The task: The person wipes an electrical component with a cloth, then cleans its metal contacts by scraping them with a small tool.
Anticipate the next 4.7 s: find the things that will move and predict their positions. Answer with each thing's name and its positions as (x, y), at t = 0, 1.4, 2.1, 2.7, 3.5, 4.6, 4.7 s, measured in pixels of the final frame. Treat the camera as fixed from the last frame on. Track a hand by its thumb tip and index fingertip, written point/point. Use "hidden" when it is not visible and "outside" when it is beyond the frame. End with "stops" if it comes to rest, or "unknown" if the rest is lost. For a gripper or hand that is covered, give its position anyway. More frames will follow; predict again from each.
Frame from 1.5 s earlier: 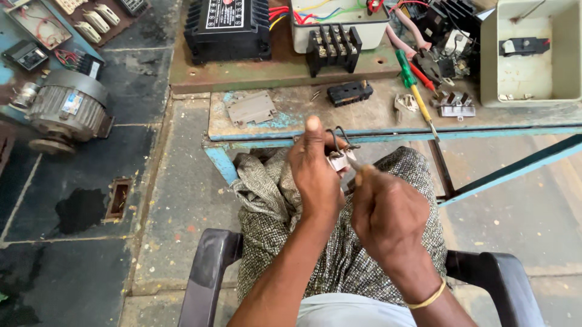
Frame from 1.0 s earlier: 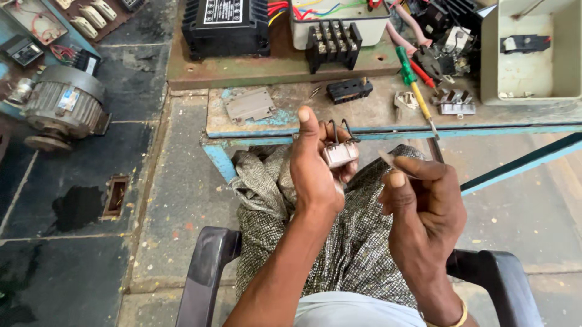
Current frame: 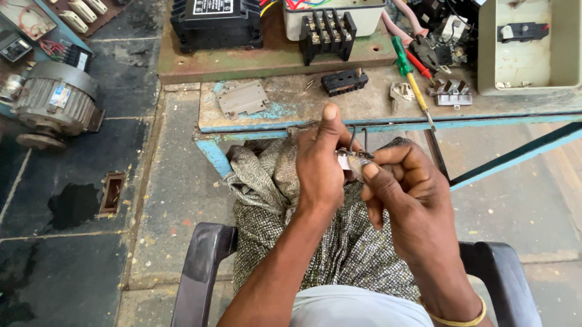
right hand: (374, 168)/(376, 164) (376, 170)/(377, 171) (376, 166)/(378, 169) (376, 166)/(377, 167) (374, 172)/(375, 176) (379, 166)/(380, 170) (374, 166)/(377, 168)

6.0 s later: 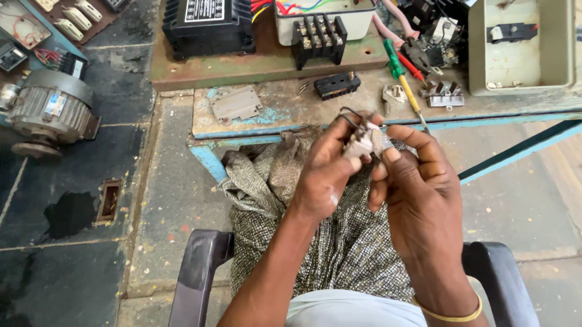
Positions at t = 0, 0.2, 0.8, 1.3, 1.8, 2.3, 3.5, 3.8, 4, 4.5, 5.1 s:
small piece of sandpaper: (381, 144) (378, 150) (373, 148) (368, 152) (375, 150) (385, 152) (367, 151) (368, 157) (373, 146) (367, 159) (369, 157)
left hand: (356, 162)/(378, 119) (365, 158)/(377, 121) (370, 158)/(380, 120) (369, 158)/(378, 127) (378, 155)/(386, 132) (377, 154)/(378, 128) (370, 159)/(374, 128) (375, 158)/(376, 131) (378, 156)/(377, 131) (375, 157)/(377, 132) (372, 160)/(378, 132)
right hand: (394, 153)/(388, 134) (396, 155)/(387, 137) (388, 150)/(382, 136) (382, 155)/(384, 151) (386, 155)/(386, 154) (394, 161)/(392, 143) (386, 153)/(381, 143) stops

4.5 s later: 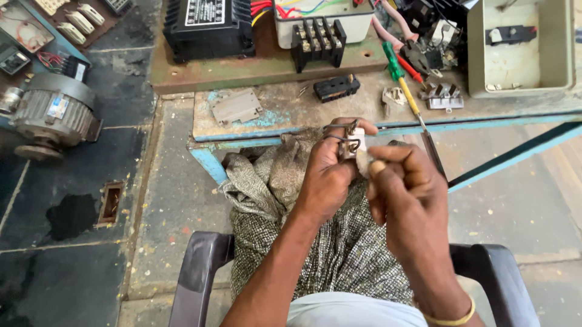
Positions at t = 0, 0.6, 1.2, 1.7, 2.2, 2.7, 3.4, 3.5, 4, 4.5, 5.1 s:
white electrical coil with black wire leads: (353, 143) (354, 144) (363, 147) (363, 154) (358, 155) (356, 148) (358, 148) (359, 149) (359, 158) (366, 155) (369, 150)
small piece of sandpaper: (364, 162) (366, 159) (375, 140) (377, 141) (372, 150) (411, 150) (369, 154) (363, 157) (380, 147) (395, 147) (373, 159)
left hand: (371, 159)/(374, 134) (369, 162)/(375, 135) (372, 165)/(382, 150) (370, 172)/(380, 143) (365, 172)/(376, 134) (363, 169)/(379, 130) (355, 166)/(349, 117) (357, 166)/(349, 116) (360, 164)/(370, 124) (334, 139)/(359, 107) (342, 149)/(364, 130)
right hand: (381, 158)/(375, 147) (381, 158)/(374, 147) (387, 148)/(383, 141) (397, 133)/(388, 126) (386, 139)/(377, 133) (425, 150)/(418, 140) (382, 158)/(377, 154) (372, 161)/(371, 157) (389, 153)/(381, 149) (402, 153)/(412, 132) (376, 162)/(386, 142)

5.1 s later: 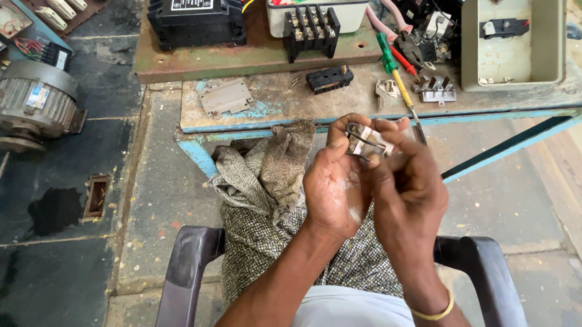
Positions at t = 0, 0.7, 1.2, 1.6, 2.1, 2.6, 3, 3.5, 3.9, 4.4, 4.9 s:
white electrical coil with black wire leads: (368, 144) (368, 144) (368, 149) (369, 147) (367, 147) (365, 146) (368, 148) (369, 144) (361, 143) (353, 142) (352, 138)
small piece of sandpaper: (371, 153) (380, 132) (382, 134) (368, 157) (378, 154) (373, 146) (377, 148) (378, 167) (375, 160) (367, 153) (363, 160)
left hand: (341, 143)/(362, 124) (344, 143)/(364, 129) (347, 149)/(363, 126) (343, 153)/(366, 133) (346, 151)/(368, 130) (338, 148)/(360, 128) (347, 151)/(363, 130) (343, 144)/(360, 128) (341, 146)/(355, 125) (337, 145)/(344, 127) (334, 143)/(342, 126)
right hand: (374, 156)/(384, 136) (385, 150)/(390, 136) (385, 151)/(391, 144) (383, 157)/(386, 141) (382, 154)/(384, 147) (385, 151)/(388, 142) (384, 149)/(389, 136) (371, 173)/(384, 145) (366, 170)/(379, 142) (364, 165)/(374, 140) (356, 167)/(364, 141)

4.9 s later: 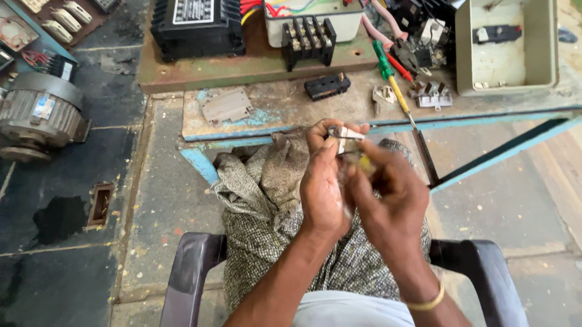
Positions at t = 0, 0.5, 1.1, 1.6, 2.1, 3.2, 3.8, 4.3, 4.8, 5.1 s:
white electrical coil with black wire leads: (347, 141) (344, 138) (342, 137) (341, 144) (335, 152) (324, 156) (319, 158) (315, 153) stops
small piece of sandpaper: (358, 163) (363, 145) (349, 165) (347, 169) (364, 161) (338, 159) (326, 162) (320, 159) (319, 175) (317, 173)
left hand: (329, 146)/(338, 129) (327, 143)/(334, 127) (321, 139)/(330, 123) (320, 141)/(332, 130) (296, 123)/(331, 124) (288, 125)/(323, 130) (286, 123)/(318, 133) (283, 121)/(317, 132) (279, 114)/(313, 129) (281, 115)/(311, 128)
right hand: (352, 169)/(360, 144) (357, 153)/(366, 126) (346, 171)/(354, 146) (343, 182)/(353, 159) (364, 175)/(372, 151) (340, 177)/(344, 145) (336, 184)/(334, 151) (332, 180)/(328, 150) (328, 183)/(323, 155) (330, 186)/(320, 155)

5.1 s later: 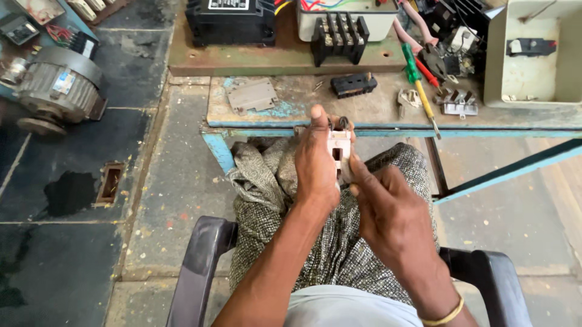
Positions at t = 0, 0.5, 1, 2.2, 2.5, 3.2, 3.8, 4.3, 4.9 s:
white electrical coil with black wire leads: (339, 152) (338, 150) (338, 150) (331, 146) (330, 147) (329, 145) (328, 145) (332, 149) (330, 149)
small piece of sandpaper: (346, 171) (345, 164) (346, 154) (347, 168) (340, 171) (335, 158) (336, 159) (340, 155) (335, 167)
left hand: (313, 109)/(341, 125) (315, 108)/(341, 125) (313, 110)/(338, 127) (302, 105)/(336, 123) stops
right hand: (358, 185)/(352, 153) (356, 178)/(351, 147) (360, 178)/(355, 147) (342, 182)/(352, 143) (343, 185)/(343, 150) (346, 181)/(337, 148) (347, 176)/(339, 147) (347, 178)/(345, 146) (342, 184)/(336, 153)

